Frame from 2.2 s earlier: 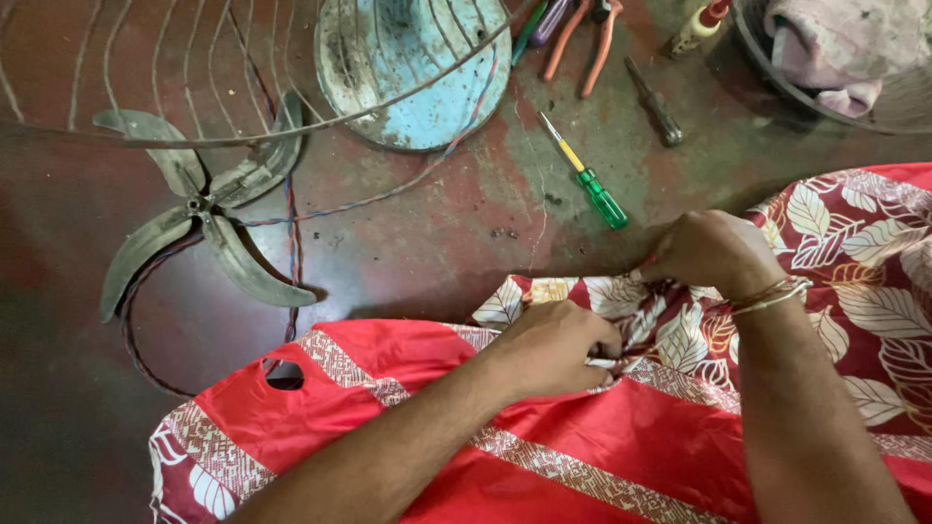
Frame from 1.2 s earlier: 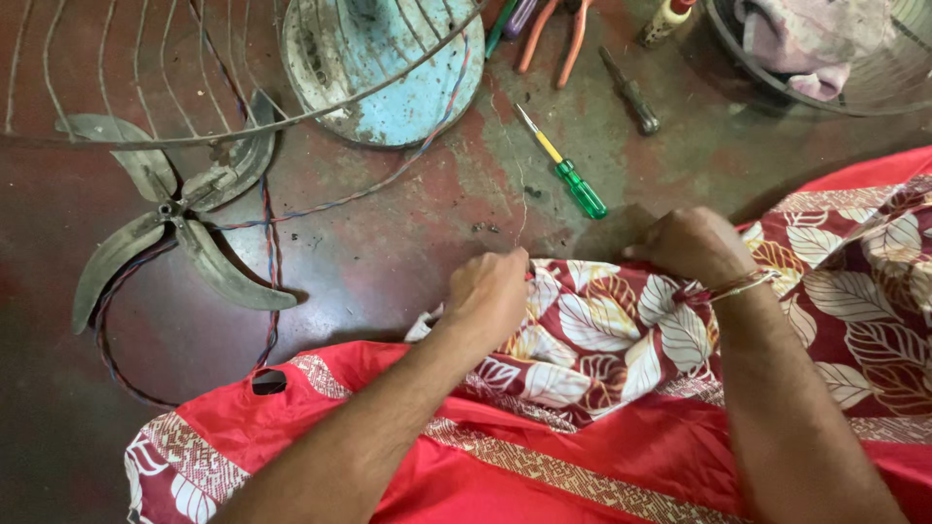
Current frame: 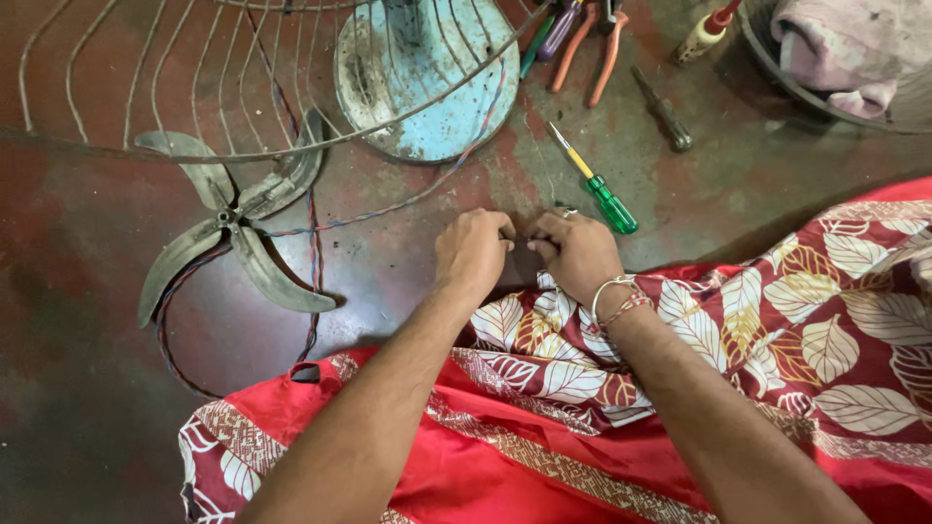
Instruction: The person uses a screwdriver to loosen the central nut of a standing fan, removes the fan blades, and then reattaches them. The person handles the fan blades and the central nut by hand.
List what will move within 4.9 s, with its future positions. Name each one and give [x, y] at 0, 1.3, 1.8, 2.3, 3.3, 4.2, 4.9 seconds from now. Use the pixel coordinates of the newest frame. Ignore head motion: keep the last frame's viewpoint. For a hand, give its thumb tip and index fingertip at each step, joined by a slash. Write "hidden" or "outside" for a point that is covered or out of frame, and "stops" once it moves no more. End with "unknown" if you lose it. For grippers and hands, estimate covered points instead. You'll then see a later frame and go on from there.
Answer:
small dark metal nut: [510, 237] [541, 221] stops
left hand: [513, 244]/[510, 234] [543, 223]/[533, 224] [536, 223]/[534, 219] [537, 235]/[535, 229] [536, 220]/[542, 215] [538, 224]/[542, 219] [536, 226]/[538, 223]
right hand: [534, 245]/[537, 233] [546, 228]/[545, 219] [551, 226]/[546, 213] [550, 233]/[545, 228] [551, 230]/[555, 217] [550, 236]/[554, 221] [548, 235]/[547, 221]

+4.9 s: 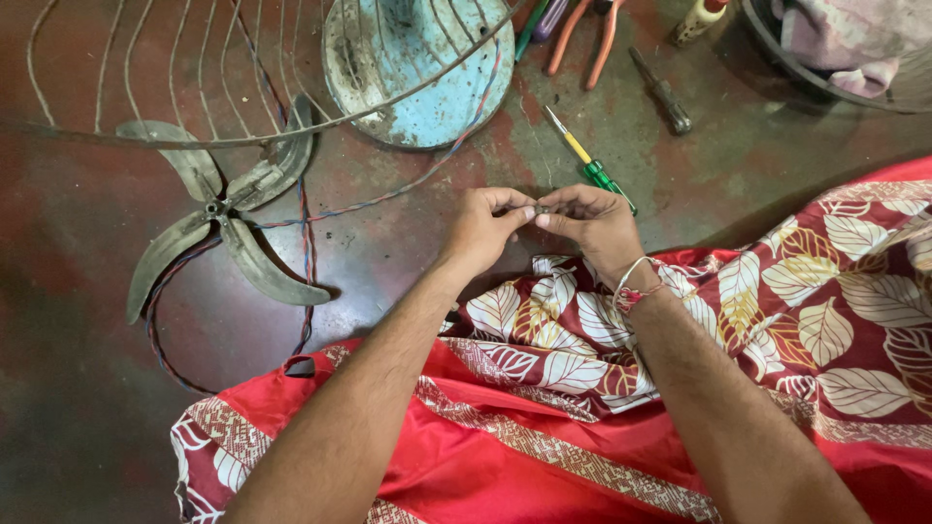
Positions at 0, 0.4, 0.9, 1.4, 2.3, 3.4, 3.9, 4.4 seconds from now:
grey metal fan blade: [216, 210] [216, 210] [216, 210] [216, 210] [160, 247] [135, 263] [374, 215] [405, 46]
small dark metal nut: [537, 208] [538, 208] [531, 215] [501, 197] hidden hidden hidden hidden
left hand: [530, 211]/[533, 209] [534, 204]/[535, 214] [531, 211]/[533, 219] [501, 202]/[496, 200] [293, 207]/[279, 206] [137, 246]/[149, 245] [298, 242]/[301, 226] [370, 113]/[394, 93]
right hand: [543, 220]/[542, 206] [542, 218]/[542, 207] [537, 223]/[539, 211] [534, 221]/[538, 202] [499, 213]/[503, 202] [367, 257]/[366, 230] [562, 162]/[541, 138] [485, 59]/outside

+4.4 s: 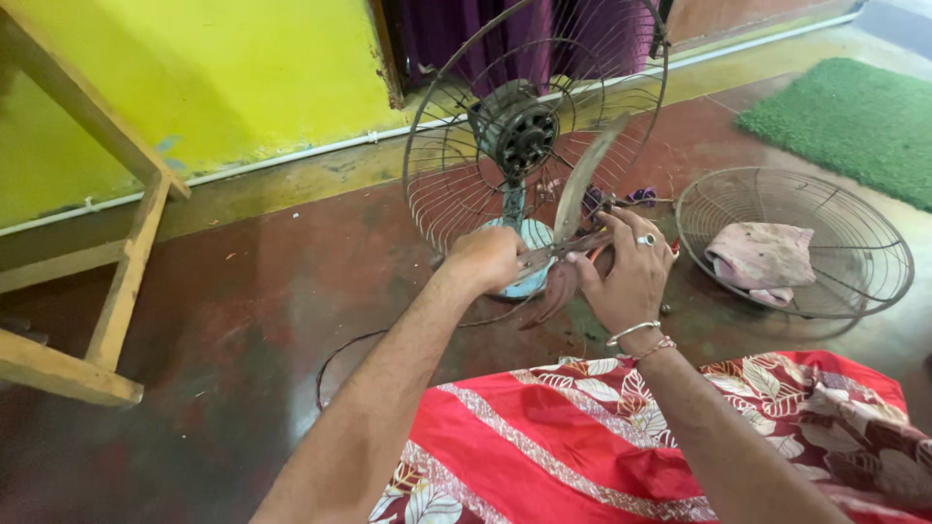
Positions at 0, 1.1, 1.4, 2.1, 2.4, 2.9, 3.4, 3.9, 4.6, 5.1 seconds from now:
grey metal fan blade: [559, 252] [591, 221] [569, 206] [565, 213] [566, 219] [567, 223] [564, 228] stops
left hand: [520, 267]/[527, 262] [479, 139]/[490, 108] [485, 134]/[498, 106] [526, 161]/[503, 152] [520, 162]/[515, 173] [504, 162]/[512, 172] [518, 170]/[516, 172] stops
right hand: [571, 256]/[602, 215] [599, 221]/[613, 213] [581, 206]/[593, 202] [574, 211]/[592, 207] [574, 215]/[591, 213] [577, 221]/[592, 220] [575, 227]/[589, 227] [577, 230]/[589, 230] stops

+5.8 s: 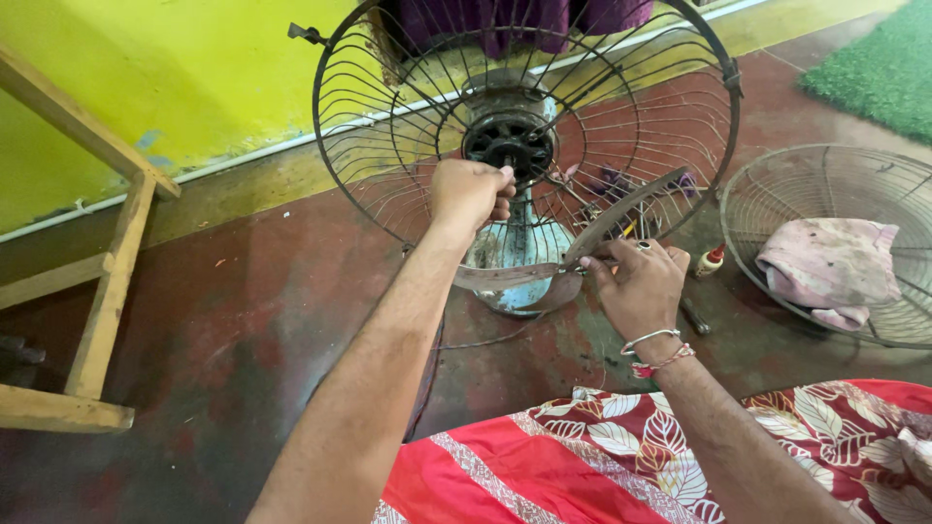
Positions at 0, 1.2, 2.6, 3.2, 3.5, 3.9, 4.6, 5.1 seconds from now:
grey metal fan blade: [565, 268] [581, 279] [529, 305] [529, 298] [528, 299] [525, 301] [516, 318] [532, 309]
blue standing fan with wire guard: [508, 146] [509, 181] [501, 217] stops
left hand: [510, 168]/[512, 182] [518, 207]/[523, 234] [505, 264]/[524, 270] [498, 273]/[516, 279] [492, 277]/[517, 276] [495, 275]/[515, 276] [461, 286]/[458, 261] [496, 363]/[454, 355]
right hand: [583, 261]/[601, 258] [595, 274]/[611, 275] [539, 314]/[552, 304] [536, 305]/[549, 299] [537, 306]/[549, 299] [533, 309]/[546, 304] [539, 311]/[558, 309] [567, 311]/[573, 300]

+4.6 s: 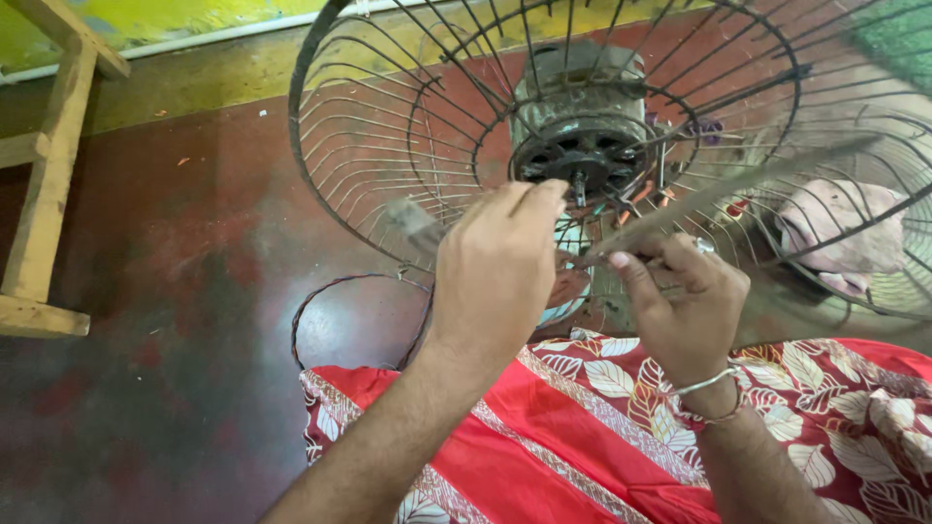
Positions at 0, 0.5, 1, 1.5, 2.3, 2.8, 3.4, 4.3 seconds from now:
grey metal fan blade: [587, 258] [606, 250] [583, 248] [579, 249] [550, 250] [559, 253] [562, 255] [585, 249]
left hand: [556, 212]/[559, 181] [584, 305]/[538, 291] [564, 257]/[552, 241] [541, 250]/[549, 240] [544, 254]/[540, 232] [526, 268]/[528, 243] [548, 267]/[544, 245] [566, 251]/[567, 237]
right hand: [617, 252]/[639, 252] [648, 255]/[657, 243] [615, 253]/[621, 240] [606, 269]/[626, 244] [663, 274]/[688, 255] [707, 304]/[689, 283] [698, 272]/[709, 271] [611, 271]/[621, 244]

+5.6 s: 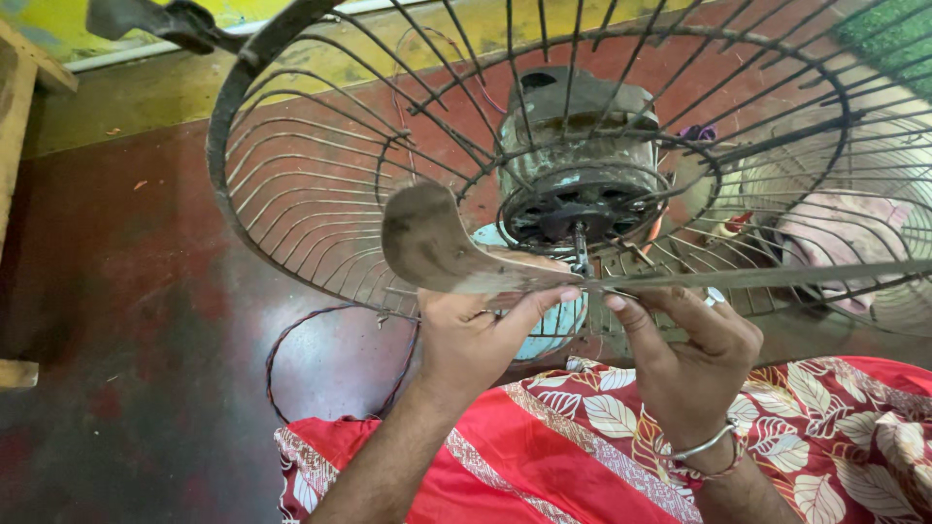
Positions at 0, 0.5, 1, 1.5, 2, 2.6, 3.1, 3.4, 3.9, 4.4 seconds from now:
left hand: [562, 290]/[556, 270] [572, 290]/[492, 208] [574, 299]/[521, 209] [575, 310]/[530, 227] [571, 312]/[538, 269] [571, 309]/[523, 227] [568, 302]/[519, 221] [569, 298]/[514, 214] [569, 298]/[509, 210] [572, 292]/[496, 185]
right hand: [611, 296]/[631, 285] [593, 287]/[684, 228] [592, 291]/[679, 190] [595, 295]/[690, 228] [600, 297]/[674, 241] [608, 300]/[656, 260] [605, 293]/[643, 260] [604, 287]/[677, 224] [600, 287]/[699, 214] [594, 290]/[676, 198]

